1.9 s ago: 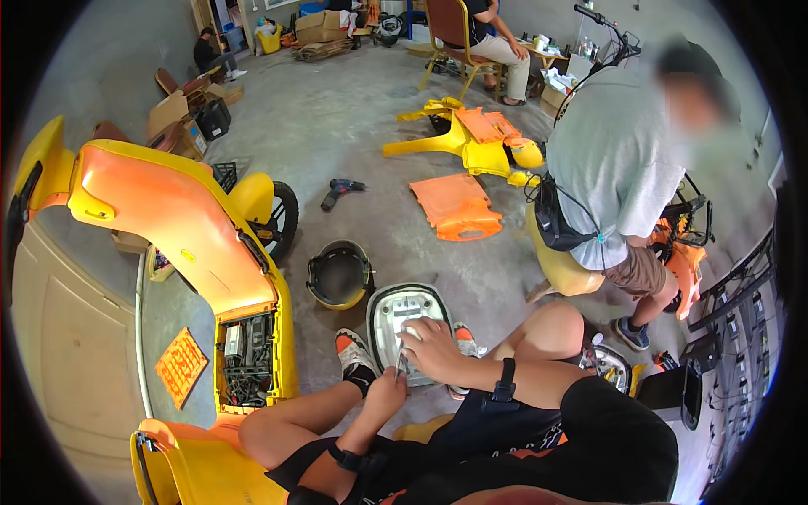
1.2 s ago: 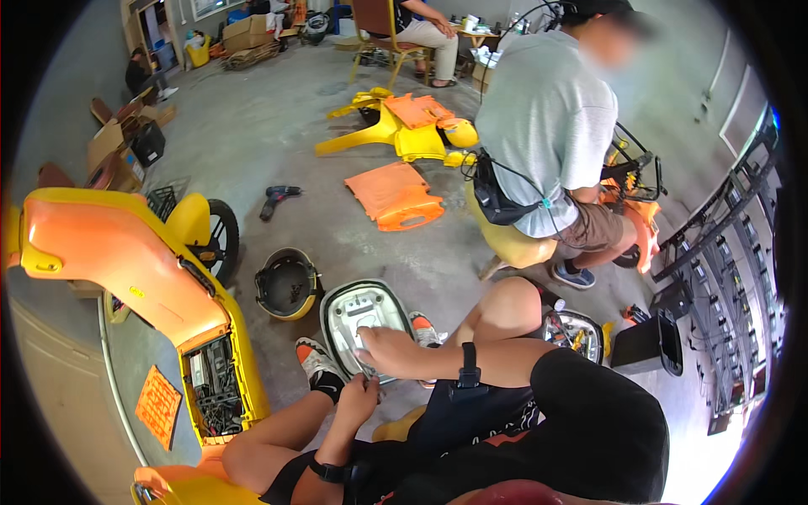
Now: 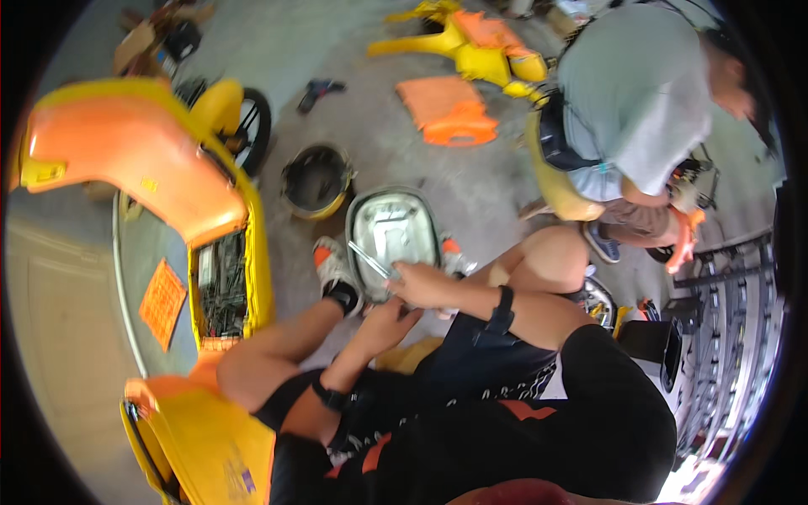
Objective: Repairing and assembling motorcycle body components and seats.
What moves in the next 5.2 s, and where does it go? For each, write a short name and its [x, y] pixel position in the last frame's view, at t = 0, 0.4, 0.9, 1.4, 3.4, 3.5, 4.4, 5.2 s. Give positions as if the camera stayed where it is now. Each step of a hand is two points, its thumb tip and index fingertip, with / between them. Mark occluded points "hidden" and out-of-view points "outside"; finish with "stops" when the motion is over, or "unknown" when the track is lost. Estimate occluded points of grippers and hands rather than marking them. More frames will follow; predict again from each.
silver T-handle socket wrench: [381, 269] [395, 259] [403, 243] [390, 253] [364, 258] [376, 250] [394, 281] [395, 288]
left hand: [416, 312]/[407, 307] [388, 317]/[387, 312] [393, 288]/[390, 286] [394, 277]/[395, 274] [378, 253]/[366, 235] [387, 263]/[381, 242] [394, 275]/[386, 277] [391, 285]/[384, 290]
right hand: [393, 284]/[395, 271] [415, 267]/[401, 263] [430, 259]/[419, 247] [416, 267]/[410, 255] [420, 269]/[428, 271] [420, 279]/[428, 280] [399, 285]/[405, 283] [396, 291]/[407, 291]

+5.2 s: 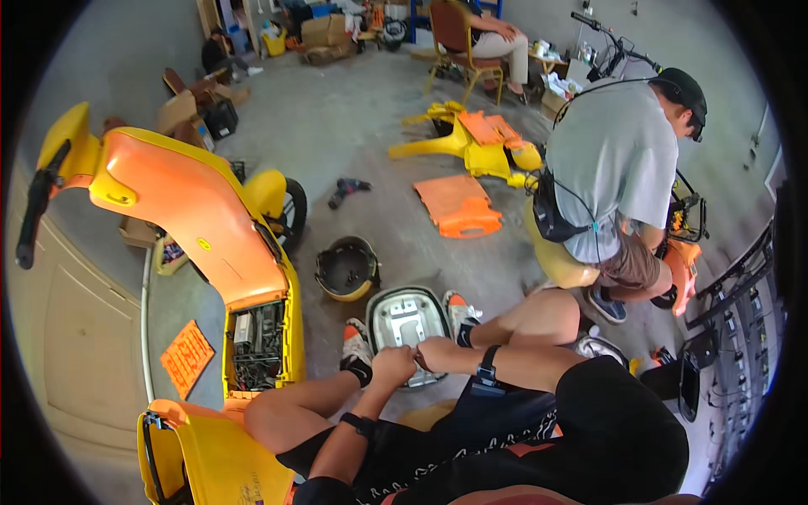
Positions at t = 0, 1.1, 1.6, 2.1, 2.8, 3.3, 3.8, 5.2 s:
silver T-handle socket wrench: [415, 356] [398, 359] [421, 339] [410, 348] [417, 358] [418, 350] [418, 335] [416, 348]
left hand: [412, 352]/[406, 358] [416, 374]/[410, 369] [423, 359]/[426, 363] [411, 356]/[409, 354] [423, 361]/[416, 357] [424, 352]/[408, 342] [437, 365]/[434, 359] [418, 360]/[406, 350]
right hand: [416, 358]/[426, 359] [419, 366]/[418, 361] [419, 349]/[426, 330] [425, 345]/[415, 335] [424, 353]/[416, 345] [429, 355]/[423, 351] [430, 348]/[427, 333] [425, 351]/[419, 342]

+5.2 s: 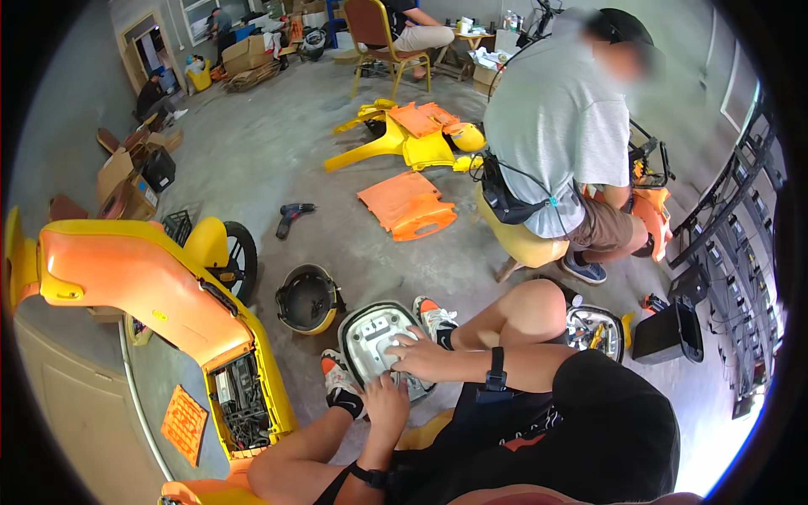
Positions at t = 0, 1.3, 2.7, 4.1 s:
silver T-handle socket wrench: [395, 370] [411, 359] [414, 340] [403, 343]
left hand: [401, 382]/[385, 374] [450, 389]/[441, 388] [415, 381]/[413, 378] [417, 382]/[410, 378]
right hand: [405, 371]/[396, 363] [412, 369]/[418, 364] [418, 342]/[424, 338] [417, 349]/[421, 345]

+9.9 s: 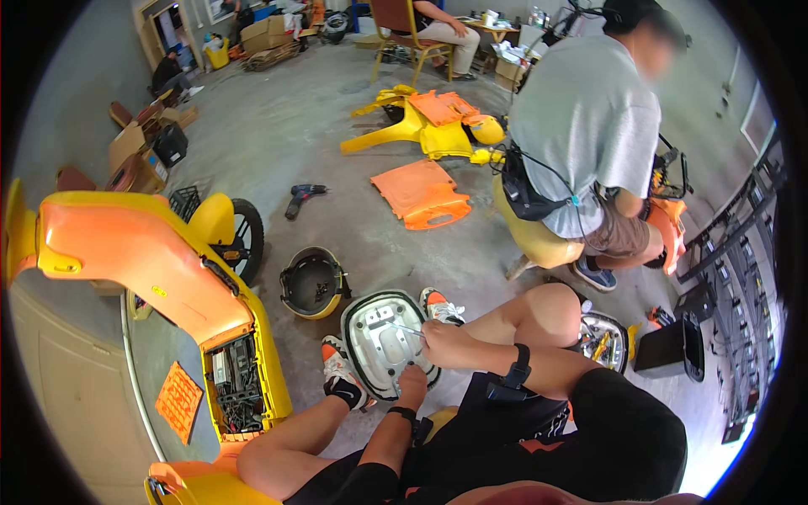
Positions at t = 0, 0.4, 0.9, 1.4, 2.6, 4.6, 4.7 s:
silver T-handle socket wrench: [413, 331] [413, 332] [417, 334] [421, 333] [422, 326] [380, 327] [381, 327]
left hand: [418, 374]/[415, 372] [415, 372]/[413, 372] [419, 375]/[419, 372] [423, 377]/[422, 373] [413, 373]/[410, 374] [309, 356]/[319, 356] [310, 356]/[320, 356]
right hand: [423, 343]/[429, 336] [424, 346]/[429, 337] [426, 345]/[431, 338] [433, 343]/[437, 336] [434, 337]/[437, 331] [394, 327]/[393, 321] [395, 328]/[393, 321]

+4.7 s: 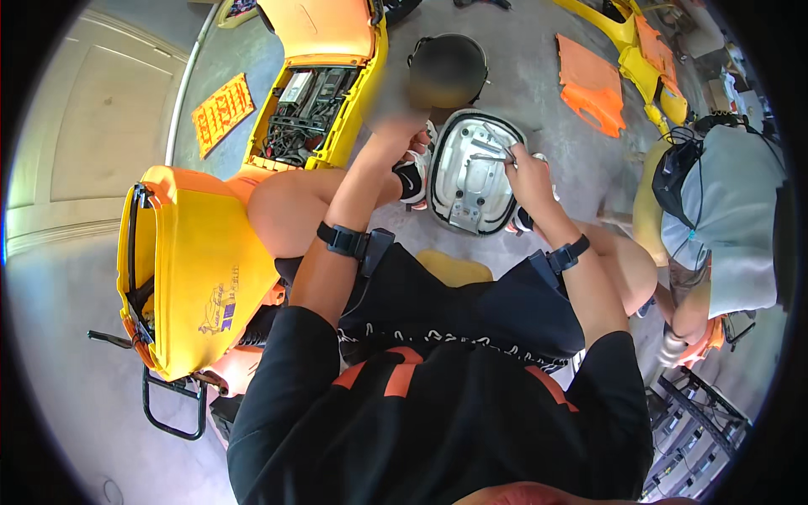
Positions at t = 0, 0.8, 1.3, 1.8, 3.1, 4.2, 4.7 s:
silver T-handle socket wrench: [499, 150] [505, 148] [475, 126] hidden [474, 153] [501, 141] [491, 151]
left hand: [416, 123]/[424, 130] [423, 121]/[429, 126] [448, 136]/[450, 126] [476, 124]/[476, 113] [474, 159]/[459, 160] [487, 170]/[490, 180] [477, 164]/[475, 164]
right hand: [510, 161]/[514, 155] [507, 158]/[512, 153] [491, 147]/[496, 138] [483, 136]/[487, 134] [480, 144]/[481, 118] [499, 147]/[503, 139] [498, 158]/[485, 140]

